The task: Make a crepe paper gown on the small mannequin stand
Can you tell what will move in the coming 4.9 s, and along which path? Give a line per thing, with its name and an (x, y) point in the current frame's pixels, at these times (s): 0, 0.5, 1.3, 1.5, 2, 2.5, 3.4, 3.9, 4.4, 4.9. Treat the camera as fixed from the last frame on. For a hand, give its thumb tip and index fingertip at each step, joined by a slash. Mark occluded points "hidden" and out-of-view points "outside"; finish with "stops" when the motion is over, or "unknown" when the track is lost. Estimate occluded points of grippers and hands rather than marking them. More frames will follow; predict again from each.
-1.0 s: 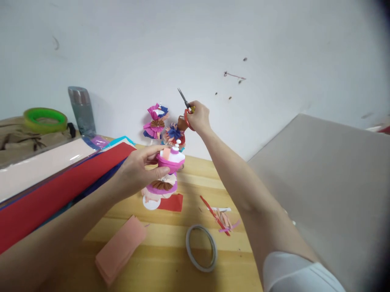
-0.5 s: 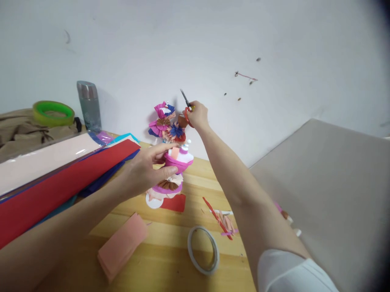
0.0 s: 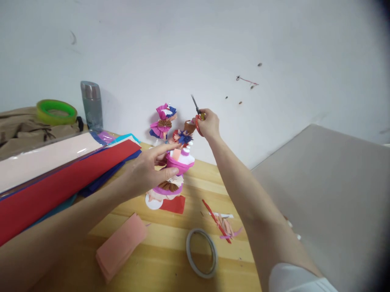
scissors with red and yellow handles: (199, 113) (193, 111) (208, 112) (217, 143) (211, 169) (209, 168) (205, 168) (201, 167) (202, 169) (209, 170)
right hand: (196, 118)/(196, 113) (193, 115)/(191, 110) (201, 118)/(202, 111) (205, 148)/(207, 137) (219, 172)/(205, 159) (217, 171)/(202, 160) (213, 169)/(203, 162) (214, 168)/(201, 161) (215, 170)/(201, 162) (216, 172)/(205, 161)

